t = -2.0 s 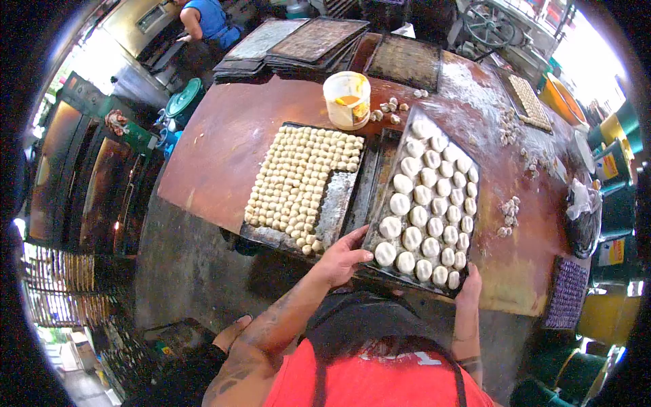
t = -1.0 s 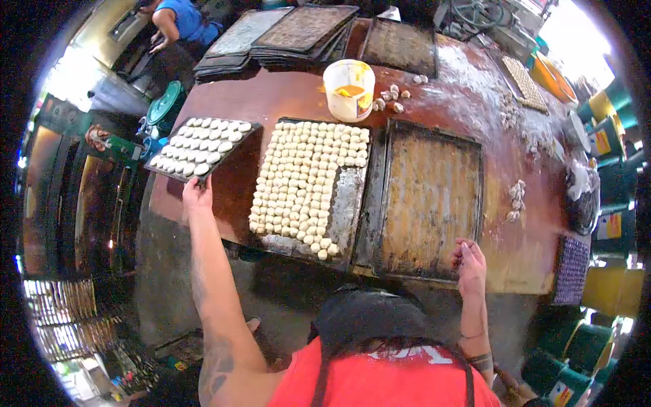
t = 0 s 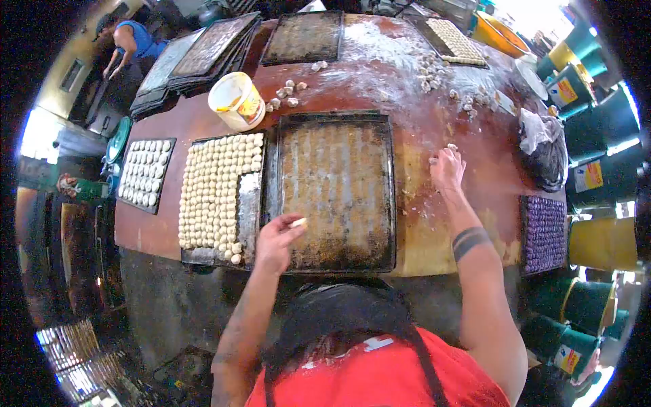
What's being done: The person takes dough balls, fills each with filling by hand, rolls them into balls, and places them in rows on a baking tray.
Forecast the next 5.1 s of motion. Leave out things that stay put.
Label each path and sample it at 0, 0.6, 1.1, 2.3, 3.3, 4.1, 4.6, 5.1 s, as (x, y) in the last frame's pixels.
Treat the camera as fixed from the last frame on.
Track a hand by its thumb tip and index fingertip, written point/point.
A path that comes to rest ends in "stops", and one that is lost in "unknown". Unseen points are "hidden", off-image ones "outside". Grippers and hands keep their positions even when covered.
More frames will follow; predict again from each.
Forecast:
pale dough ball: (298, 222) (348, 194) (349, 181) (378, 235) (376, 255) stops
pale dough ball: hidden hidden hidden hidden hidden (317, 197) (331, 182) (334, 205)
left hand: (302, 228)/(298, 216) (344, 199)/(347, 188) (342, 188)/(341, 174) (347, 228)/(349, 196) (234, 231)/(228, 229) (315, 208)/(318, 195) (318, 201)/(315, 190) (331, 218)/(336, 199)
right hand: (433, 160)/(437, 156) (345, 205)/(347, 183) (357, 173)/(361, 162) (371, 237)/(377, 229) (437, 204)/(435, 196) (322, 210)/(316, 192) (328, 188)/(330, 175) (312, 223)/(313, 204)

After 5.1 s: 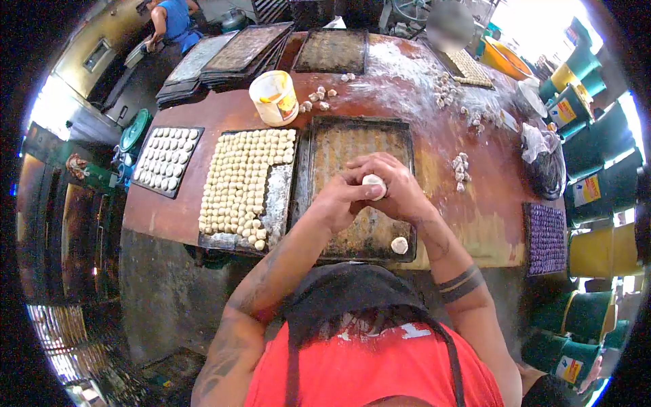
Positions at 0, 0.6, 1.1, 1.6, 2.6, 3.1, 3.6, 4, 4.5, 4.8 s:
pale dough ball: (373, 185) (400, 226) stops
pale dough ball: hidden hidden hidden hidden (358, 171) (379, 193) (401, 208) stops
left hand: (378, 187)/(379, 176) (378, 212)/(382, 185) (347, 223)/(350, 219) (266, 197)/(265, 190) (348, 179)/(347, 173) (379, 193)/(382, 184) (385, 214)/(377, 192) (366, 233)/(363, 223) (255, 204)/(258, 198) (309, 188)/(308, 185)
right hand: (358, 195)/(362, 175) (406, 226)/(408, 212) (450, 180)/(451, 175) (424, 206)/(421, 212) (363, 171)/(364, 162) (365, 197)/(371, 183) (405, 208)/(408, 198) (409, 208)/(409, 202) (471, 200)/(465, 204) (380, 198)/(380, 202)

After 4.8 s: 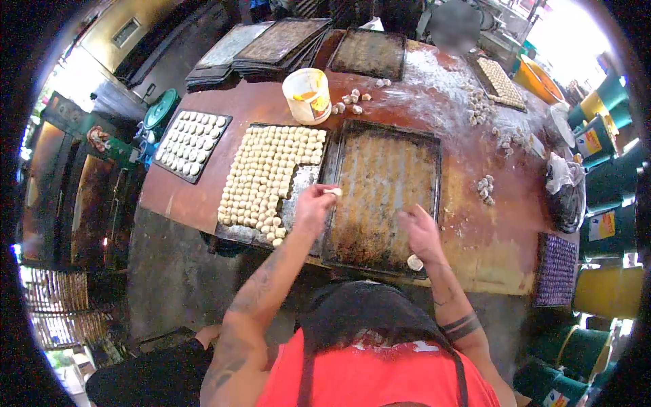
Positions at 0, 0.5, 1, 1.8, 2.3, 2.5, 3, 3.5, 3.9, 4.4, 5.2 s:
pale dough ball: (335, 191) (371, 196) (385, 184) (423, 204) (421, 210) stops
pale dough ball: hidden hidden hidden hidden hidden hidden (307, 185) (371, 191) (393, 173) (409, 194) (424, 191)
left hand: (334, 193)/(334, 190) (368, 201)/(368, 185) (380, 184)/(383, 176) (413, 220)/(406, 191) (380, 244)/(378, 233) (339, 228)/(336, 223) (303, 189)/(301, 183) (368, 195)/(369, 183) (380, 179)/(378, 169) (413, 194)/(413, 183) (390, 227)/(384, 207)
right hand: (404, 214)/(404, 218) (372, 209)/(373, 194) (391, 189)/(389, 179) (423, 209)/(429, 195) (433, 214)/(433, 206) (483, 192)/(488, 186) (429, 215)/(429, 219) (376, 197)/(377, 180) (388, 175)/(391, 165) (391, 207)/(398, 184) (421, 203)/(427, 183)

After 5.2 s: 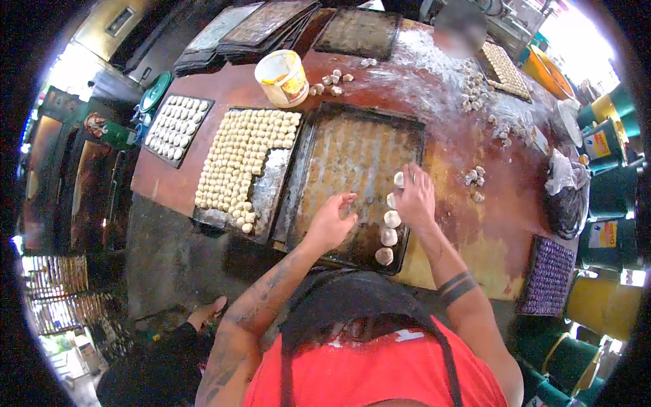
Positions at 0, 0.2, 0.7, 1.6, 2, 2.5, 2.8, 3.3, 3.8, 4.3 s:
pale dough ball: hidden hidden (258, 171) (357, 161) (353, 163) (380, 177) (403, 162) stops
left hand: (356, 218)/(351, 196) (324, 212)/(323, 205) (256, 174)/(253, 166) (348, 167)/(352, 158) (353, 169)/(355, 157) (375, 180)/(372, 171) (378, 193)/(370, 169) (320, 209)/(318, 203) (252, 171)/(249, 165) (317, 176)/(321, 164)
right hand: (396, 193)/(404, 171) (426, 177)/(430, 176) (417, 204)/(419, 198) (353, 167)/(358, 154) (356, 181)/(361, 154) (379, 189)/(385, 178) (407, 167)/(411, 156) (472, 178)/(471, 170) (423, 197)/(421, 194) (323, 181)/(327, 167)

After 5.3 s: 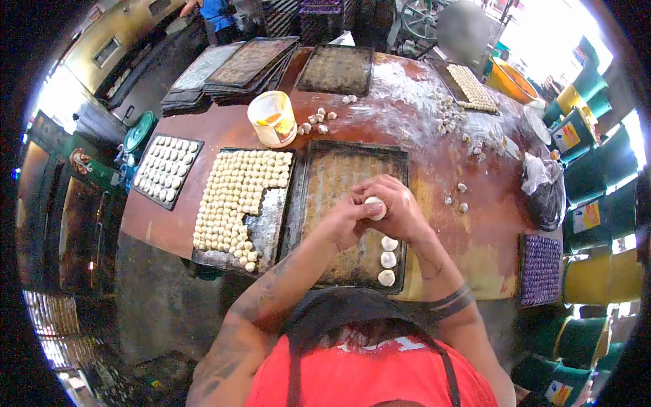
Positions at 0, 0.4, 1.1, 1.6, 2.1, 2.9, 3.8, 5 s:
pale dough ball: (375, 209) (372, 202) (391, 174) stops
pale dough ball: hidden hidden hidden hidden (331, 210) (345, 188) (369, 271) (366, 275)
floury brown filling lump: (464, 207) (464, 207) (464, 207) (464, 207) (464, 207) (464, 207) (464, 207) (375, 232)
left hand: (379, 206)/(383, 192) (373, 206)/(369, 187) (329, 242)/(331, 233) (243, 229)/(240, 228) (332, 211)/(334, 204) (339, 186)/(343, 180) (350, 243)/(353, 221) (284, 207)/(283, 200)
right hand: (363, 218)/(366, 196) (369, 211)/(375, 198) (437, 169)/(443, 162) (446, 223)/(444, 218) (331, 212)/(335, 206) (350, 198)/(349, 187) (373, 266)/(373, 256) (374, 232)/(375, 228)

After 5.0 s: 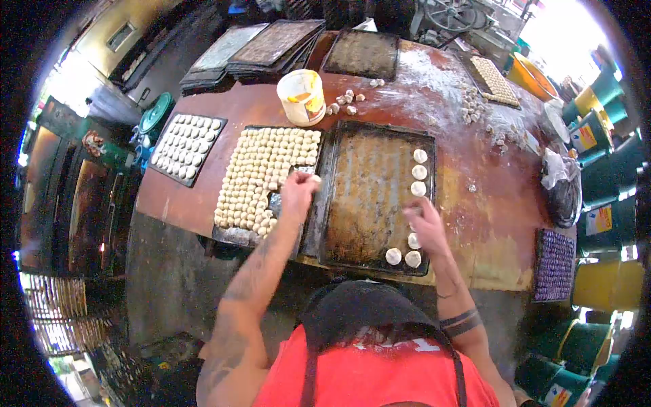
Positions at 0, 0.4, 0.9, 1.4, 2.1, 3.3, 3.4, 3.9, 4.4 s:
pale dough ball: (315, 180) (358, 203) (384, 197) (376, 188) (384, 225) (376, 256) stops
left hand: (313, 184)/(312, 177) (363, 204)/(365, 191) (378, 194)/(381, 183) (374, 189)/(374, 179) (373, 232)/(371, 211) (320, 249)/(316, 242) (318, 249)/(313, 242) (313, 259)/(305, 253) (307, 264)/(300, 260)
right hand: (405, 212)/(406, 209) (362, 211)/(361, 196) (385, 204)/(387, 192) (385, 202)/(384, 191) (382, 226)/(385, 215) (485, 193)/(490, 191) (482, 166)/(487, 163) (334, 119)/(326, 105) (349, 106)/(342, 98)

